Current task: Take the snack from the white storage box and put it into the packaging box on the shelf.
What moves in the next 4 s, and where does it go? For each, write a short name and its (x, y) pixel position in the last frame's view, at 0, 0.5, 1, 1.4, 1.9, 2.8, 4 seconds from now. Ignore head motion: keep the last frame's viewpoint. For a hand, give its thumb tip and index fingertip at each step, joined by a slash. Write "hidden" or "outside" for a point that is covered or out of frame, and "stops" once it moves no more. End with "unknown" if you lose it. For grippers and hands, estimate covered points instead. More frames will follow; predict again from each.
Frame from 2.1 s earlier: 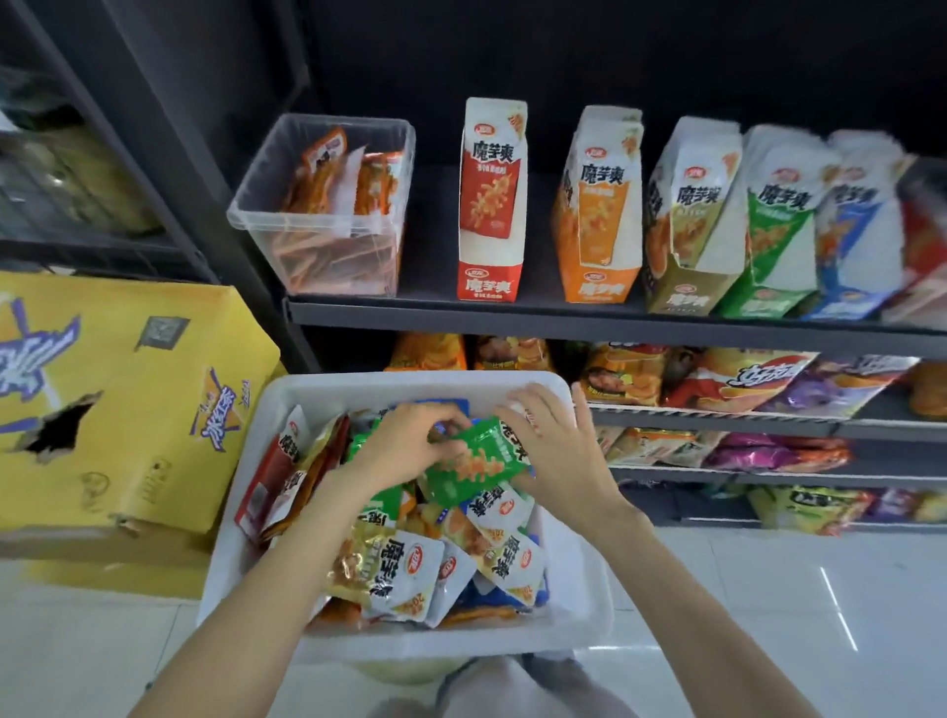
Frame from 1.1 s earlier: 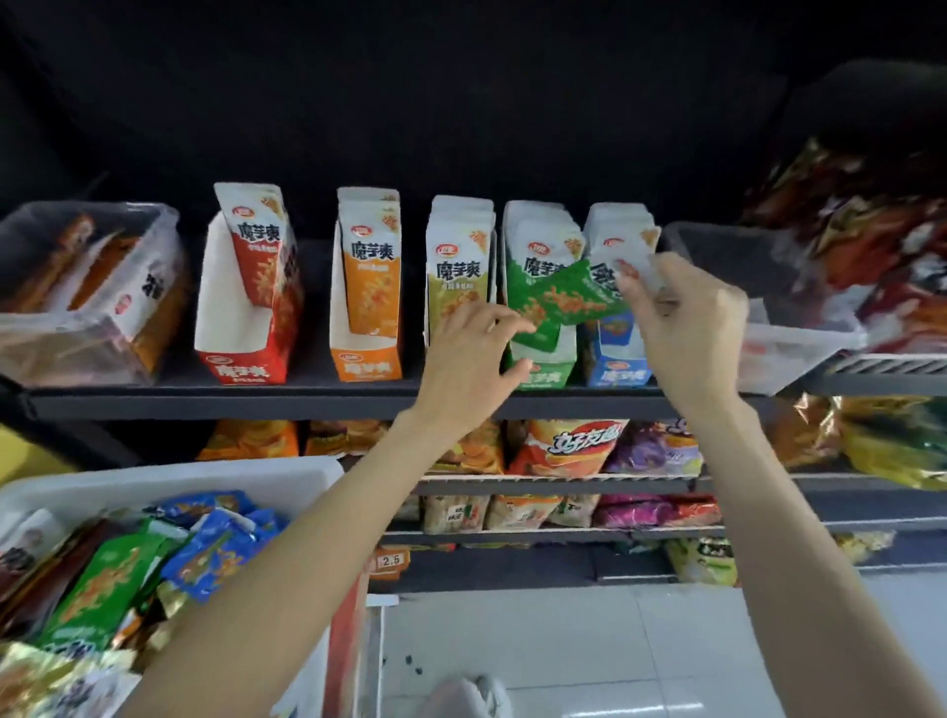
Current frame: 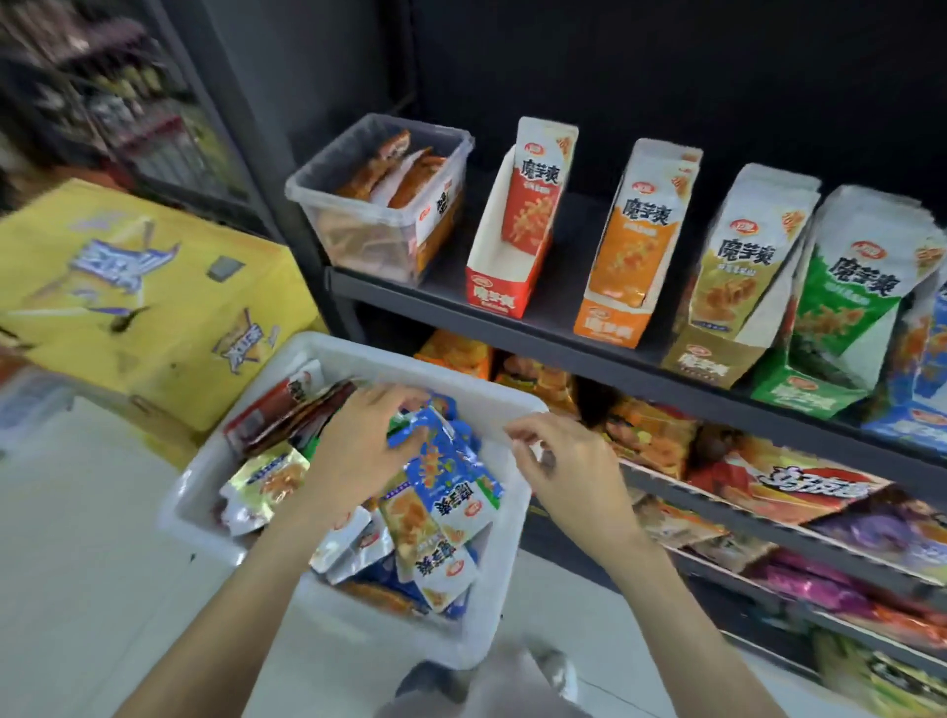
blue snack packet: (447, 477) (421, 449) (432, 444) (542, 444) outside outside outside
gold snack packet: (426, 548) (426, 548) (426, 548) (426, 548) hidden hidden (425, 519)
left hand: (422, 430)/(426, 398) (400, 457)/(407, 406) (413, 415)/(419, 412) (487, 416)/(493, 418) (845, 399)/(875, 361) (945, 401)/outside (410, 491)/(407, 451)
right hand: (520, 437)/(505, 426) (411, 489)/(422, 424) (444, 471)/(450, 392) (591, 447)/(593, 433) outside outside (420, 517)/(439, 464)

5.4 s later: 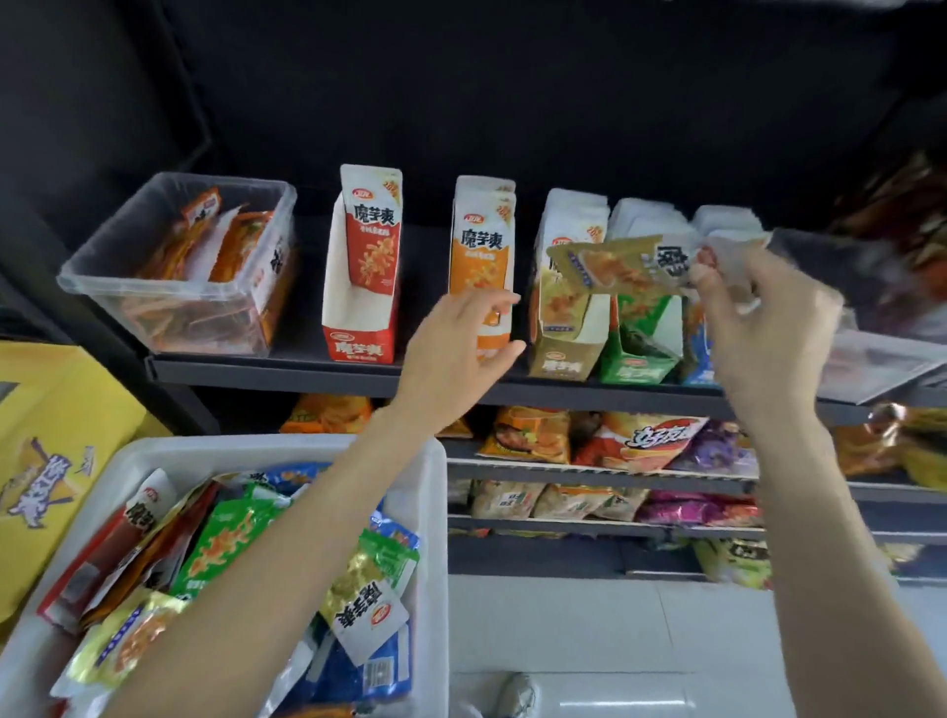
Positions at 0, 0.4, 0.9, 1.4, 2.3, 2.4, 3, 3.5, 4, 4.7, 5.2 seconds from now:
gold snack packet: (651, 264) (578, 281) (565, 282) (565, 282) (565, 282) (565, 282) (565, 282) hidden hidden hidden hidden
gold snack packet: (360, 604) (360, 604) (360, 604) (336, 579) (369, 518) (362, 482) (512, 330) (581, 279) (577, 288) stops
green snack packet: hidden hidden hidden hidden (354, 592) (354, 592) (354, 592) (354, 592) (354, 592) (350, 582) (340, 480)
left hand: (519, 343)/(512, 296) (555, 338)/(544, 336) (440, 359)/(450, 361) (288, 565)/(297, 526) (325, 540)/(358, 507) (335, 498)/(343, 489) (446, 327)/(440, 304) (554, 339)/(548, 330) (517, 305)/(524, 292) (318, 564)/(320, 504) (353, 528)/(344, 455)
right hand: (703, 254)/(703, 279) (598, 237)/(607, 228) (537, 342)/(532, 324) (339, 579)/(358, 531) (386, 500)/(408, 472) (411, 477)/(403, 479) (538, 316)/(545, 295) (607, 247)/(626, 253) (578, 309)/(574, 287) (341, 554)/(358, 503) (338, 482)/(342, 462)

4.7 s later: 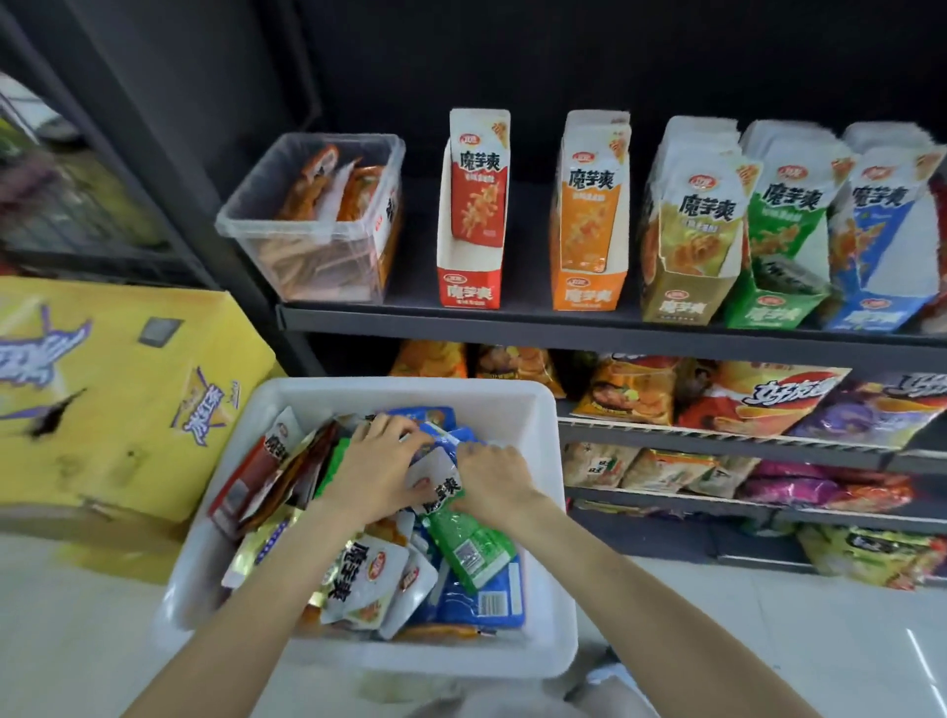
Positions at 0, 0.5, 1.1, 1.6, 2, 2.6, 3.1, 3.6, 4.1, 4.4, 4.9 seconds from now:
green snack packet: (459, 521) (462, 411) (612, 371) (831, 221) (779, 221) (789, 226) (789, 226) (789, 226) (789, 226) (789, 226) hidden
green snack packet: (334, 462) (334, 462) (334, 462) (334, 462) (334, 462) (334, 462) (367, 456) (378, 389) (494, 385) (723, 256) (788, 228)
left hand: (431, 501)/(429, 446) (484, 450)/(469, 385) (585, 386)/(600, 329) (767, 285)/(775, 258) (754, 292)/(752, 285) (474, 370)/(478, 377) (390, 473)/(371, 448) (353, 372)/(355, 357) (460, 417)/(469, 396) (651, 353)/(644, 288) (743, 314)/(757, 284)
right hand: (451, 492)/(464, 447) (460, 412)/(462, 395) (636, 352)/(656, 327) (893, 198)/(905, 189) (821, 201)/(850, 150) (536, 432)/(522, 421) (441, 484)/(421, 439) (444, 412)/(433, 397) (515, 400)/(517, 364) (734, 289)/(760, 276) (819, 236)/(829, 243)

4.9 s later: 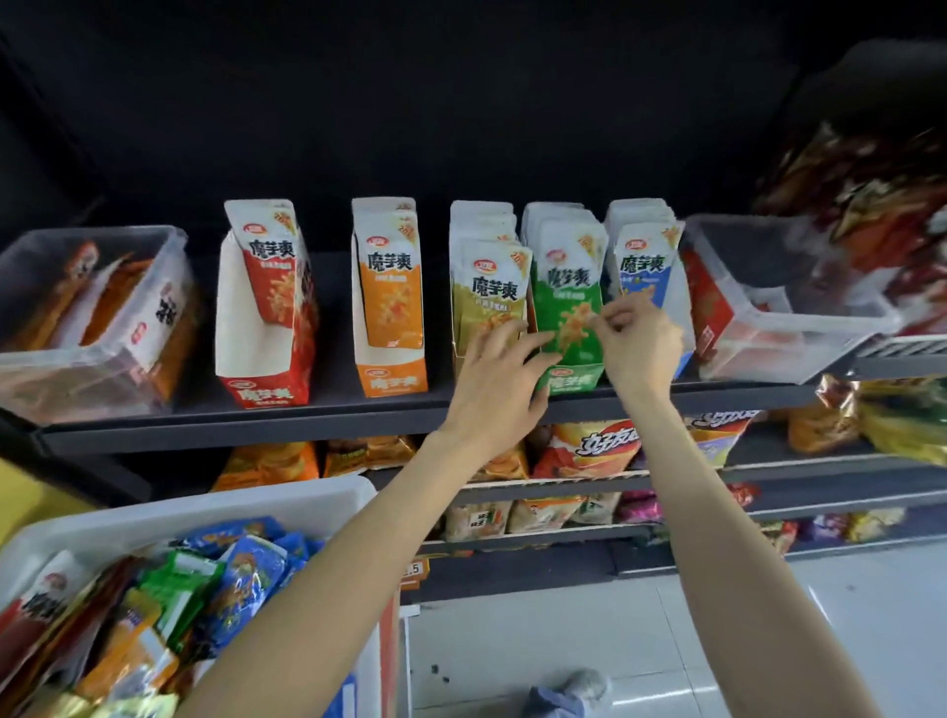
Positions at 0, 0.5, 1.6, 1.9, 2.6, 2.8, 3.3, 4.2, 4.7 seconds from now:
blue snack packet: (244, 589) (244, 589) (243, 529) (253, 507) (597, 406) (751, 287) (651, 282) (646, 289) (646, 289)
left hand: (539, 387)/(549, 357) (498, 368)/(499, 354) (151, 586)/(167, 578) (209, 544)/(232, 533) (517, 412)/(512, 375) (594, 386)/(596, 358) (633, 359)/(628, 348) (243, 564)/(255, 540) (212, 605)/(206, 571)
right hand: (593, 308)/(604, 313) (550, 350)/(553, 333) (286, 515)/(290, 522) (315, 525)/(336, 492) (646, 386)/(654, 389) (818, 279)/(818, 287) (680, 248)/(681, 236) (336, 542)/(326, 530) (297, 588)/(297, 549)

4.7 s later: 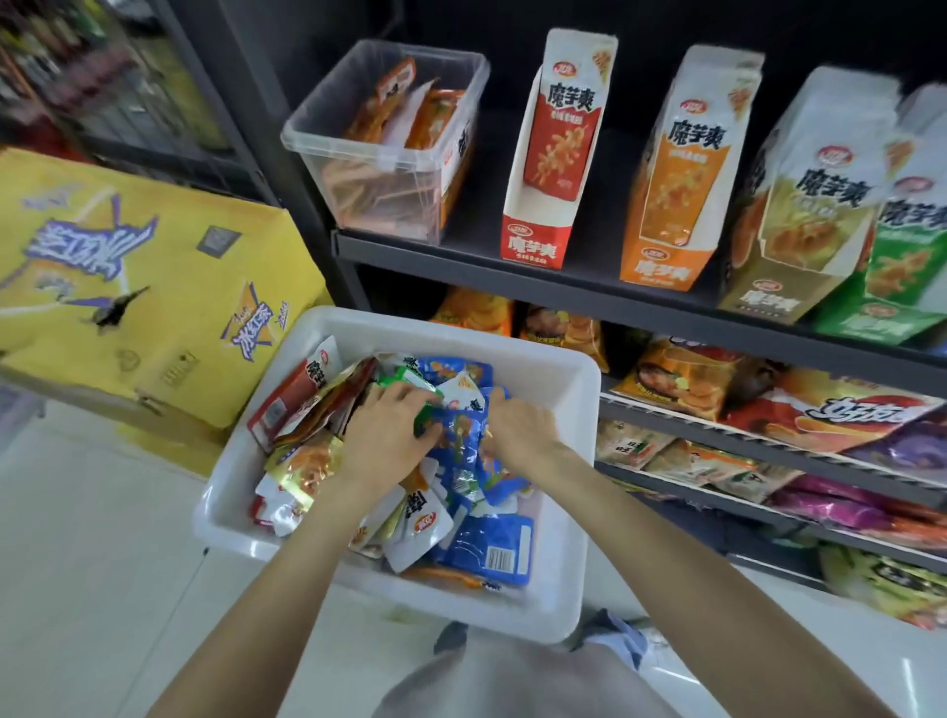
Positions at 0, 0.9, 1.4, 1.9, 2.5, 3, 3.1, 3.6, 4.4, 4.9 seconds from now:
blue snack packet: (496, 466) (712, 376) outside outside outside stops
gold snack packet: (308, 471) (308, 471) (308, 471) (308, 471) (308, 471) (308, 471) (308, 471) (346, 491) (390, 387) (577, 338)
left hand: (438, 419)/(434, 391) (646, 395)/(658, 350) outside outside outside (619, 389)/(615, 377) (522, 417)/(523, 396) (396, 469)/(397, 428) (396, 350)/(393, 338) (552, 329)/(560, 295)
right hand: (497, 434)/(500, 403) (781, 350)/(778, 342) outside outside outside (686, 398)/(673, 380) (609, 428)/(588, 414) (406, 457)/(425, 435) (458, 382)/(463, 362) (610, 326)/(612, 317)

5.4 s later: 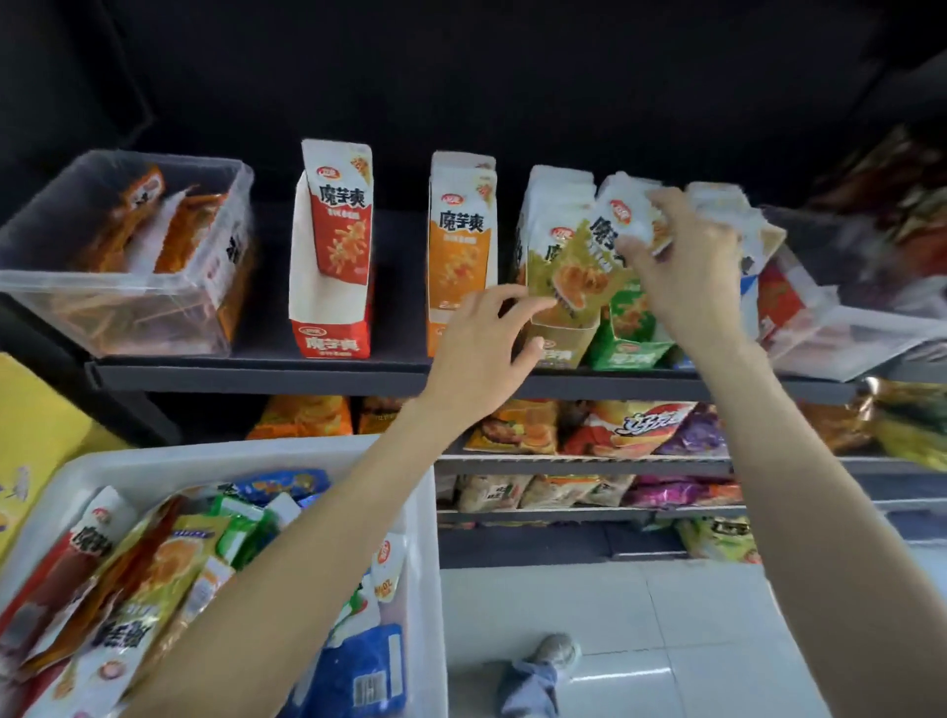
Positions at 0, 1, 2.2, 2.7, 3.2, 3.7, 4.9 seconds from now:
gold snack packet: (595, 255) (567, 270) (567, 270) (567, 270) (567, 270) hidden hidden
gold snack packet: (145, 607) (145, 607) (199, 507) (317, 462) (597, 289) (561, 272) (564, 282)
left hand: (535, 334)/(546, 297) (259, 521)/(253, 479) (175, 512)/(159, 471) (303, 466)/(252, 396) (476, 331)/(488, 290) (540, 320)/(536, 309) (221, 597)/(209, 561)
right hand: (622, 232)/(647, 194) (334, 543)/(322, 529) (268, 514)/(261, 509) (337, 504)/(356, 418) (623, 272)/(657, 245) (568, 247)/(604, 220) (273, 550)/(261, 507)

